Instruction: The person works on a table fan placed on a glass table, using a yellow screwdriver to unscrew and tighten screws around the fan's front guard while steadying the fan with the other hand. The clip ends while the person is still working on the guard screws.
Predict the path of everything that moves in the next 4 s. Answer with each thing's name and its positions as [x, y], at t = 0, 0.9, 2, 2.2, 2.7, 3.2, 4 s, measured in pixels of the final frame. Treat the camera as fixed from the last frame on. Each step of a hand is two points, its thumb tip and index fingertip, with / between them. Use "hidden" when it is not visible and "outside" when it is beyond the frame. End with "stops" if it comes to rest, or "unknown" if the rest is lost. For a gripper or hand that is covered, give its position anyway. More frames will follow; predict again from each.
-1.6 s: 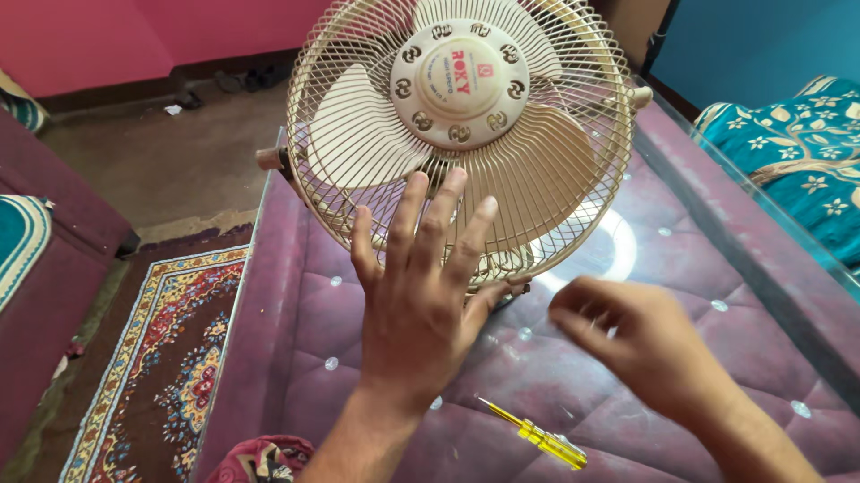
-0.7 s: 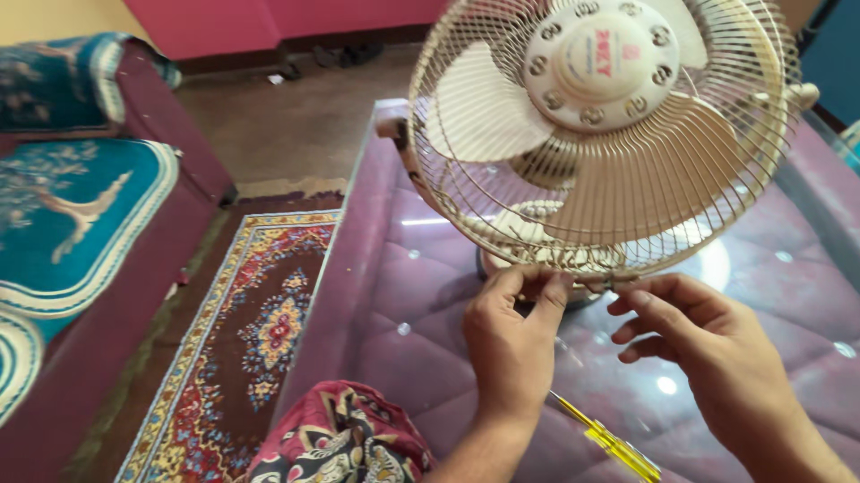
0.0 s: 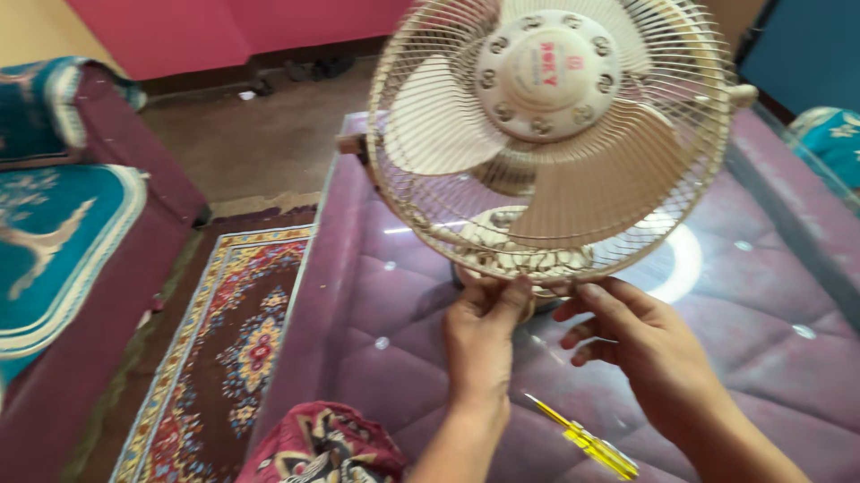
beige table fan: [544, 127] [515, 135] [532, 145] [533, 144] [536, 142] [548, 132] [525, 146]
left hand: [526, 275]/[532, 287] [512, 297]/[509, 287] [540, 309]/[528, 298] [551, 307]/[533, 293] [553, 287]/[560, 264] [614, 256]/[589, 243] [579, 425]/[584, 404]
right hand: [593, 292]/[563, 296] [593, 297]/[567, 317] [632, 300]/[606, 313] [651, 290]/[626, 308] [688, 268]/[648, 263] [717, 261]/[689, 222] [668, 280]/[629, 278]

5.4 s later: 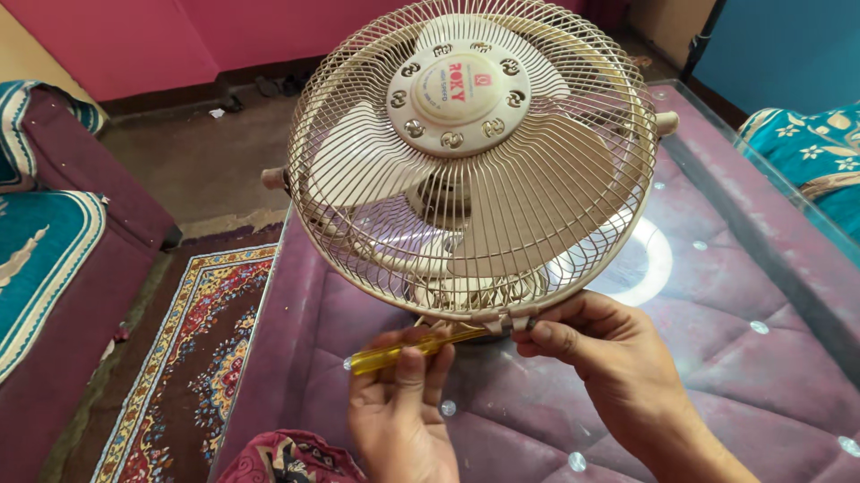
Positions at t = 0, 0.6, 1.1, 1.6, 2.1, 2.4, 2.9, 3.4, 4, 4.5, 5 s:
yellow screwdriver: [417, 349] [400, 351] [405, 354] [400, 358] [401, 355] [398, 352] [407, 354] [408, 350] [404, 344] stops
left hand: [406, 351]/[395, 334] [399, 358]/[383, 342] [401, 364]/[383, 354] [401, 367]/[384, 355] [396, 364]/[377, 351] [392, 361]/[373, 349] [401, 363]/[383, 350] [403, 365]/[368, 337] [381, 350]/[363, 335] [387, 363]/[376, 342] [384, 349]/[385, 331]
right hand: [546, 327]/[532, 324] [584, 297]/[555, 306] [580, 301]/[551, 304] [584, 303]/[557, 302] [581, 305]/[551, 301] [579, 303]/[549, 303] [581, 302]/[550, 301] [580, 302]/[549, 303] [551, 329]/[537, 336] stops

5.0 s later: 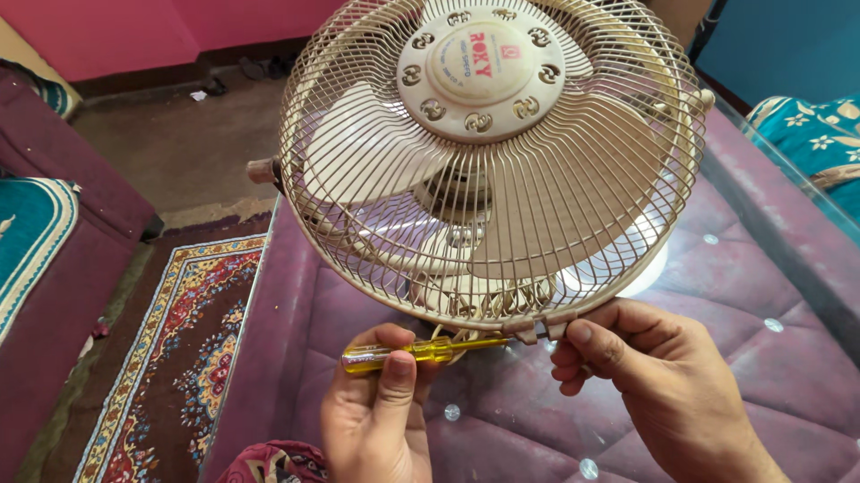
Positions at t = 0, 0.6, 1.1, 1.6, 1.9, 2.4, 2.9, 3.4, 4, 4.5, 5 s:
beige table fan: [489, 150] [493, 170] [491, 163] [494, 149] [490, 150] stops
left hand: [399, 359]/[398, 338] [394, 347]/[389, 331] [404, 354]/[389, 338] [405, 368]/[392, 345] [406, 365]/[392, 347] [410, 365]/[398, 345] [358, 359]/[394, 345] [392, 368]/[393, 336] [400, 360]/[398, 351] [424, 360]/[418, 340] [421, 355]/[408, 323]

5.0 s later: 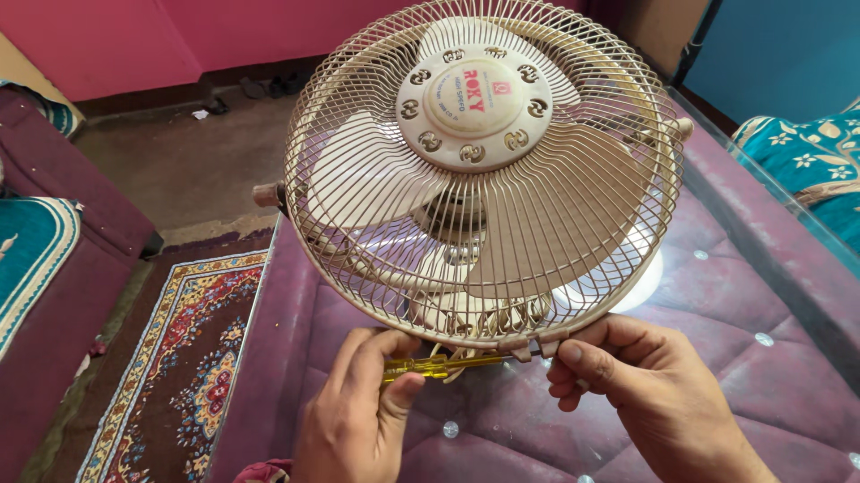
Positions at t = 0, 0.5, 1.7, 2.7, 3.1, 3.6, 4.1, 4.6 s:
left hand: [420, 373]/[408, 341] [414, 377]/[402, 363] [424, 385]/[392, 358] [415, 378]/[398, 395] [413, 376]/[392, 392] [414, 381]/[396, 396] stops
right hand: [577, 349]/[559, 362] [576, 352]/[568, 360] [576, 352]/[565, 360] [582, 349]/[570, 361] [581, 348]/[563, 357] [587, 342]/[564, 349] [554, 399]/[560, 387] [585, 330]/[555, 344]

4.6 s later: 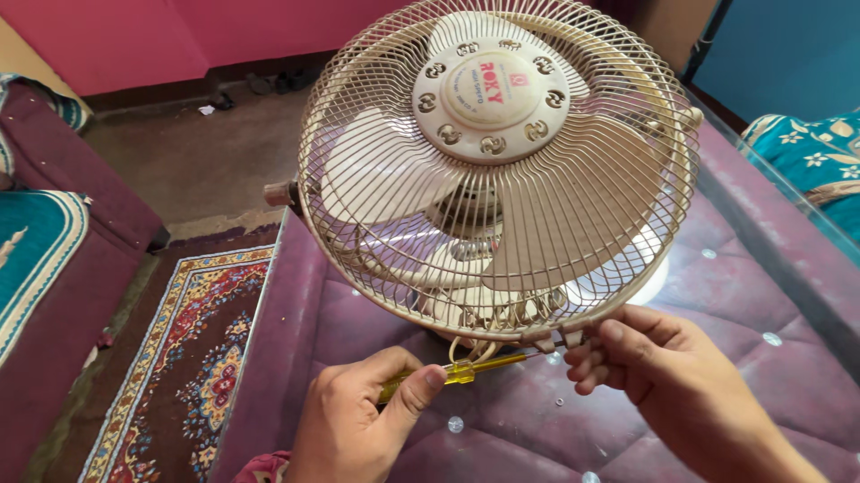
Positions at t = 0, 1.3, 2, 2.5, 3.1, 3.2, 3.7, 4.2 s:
right hand: [603, 322]/[571, 337] [585, 352]/[597, 338] [591, 346]/[599, 327] [588, 346]/[605, 326] [590, 341]/[599, 330] [592, 342]/[601, 328] [606, 334]/[605, 326] [614, 320]/[596, 313]

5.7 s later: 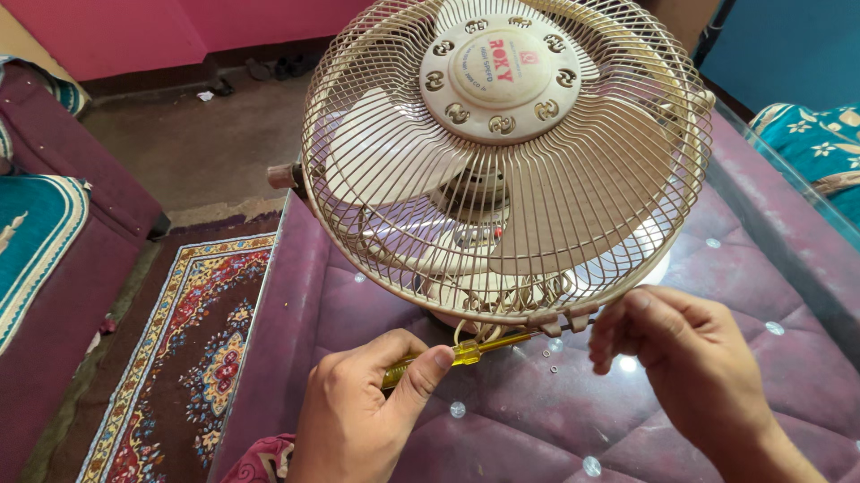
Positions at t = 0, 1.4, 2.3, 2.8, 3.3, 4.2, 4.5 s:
left hand: [447, 354]/[426, 359] [440, 353]/[416, 329] [435, 358]/[416, 339] [448, 346]/[435, 333] [436, 344]/[417, 332] [405, 349]/[402, 339] [409, 350]/[398, 328]
right hand: [638, 299]/[604, 329] [650, 277]/[623, 289] [642, 281]/[612, 285] [641, 287]/[614, 289] [613, 306]/[590, 321] [605, 301]/[578, 297] [605, 301]/[577, 296]

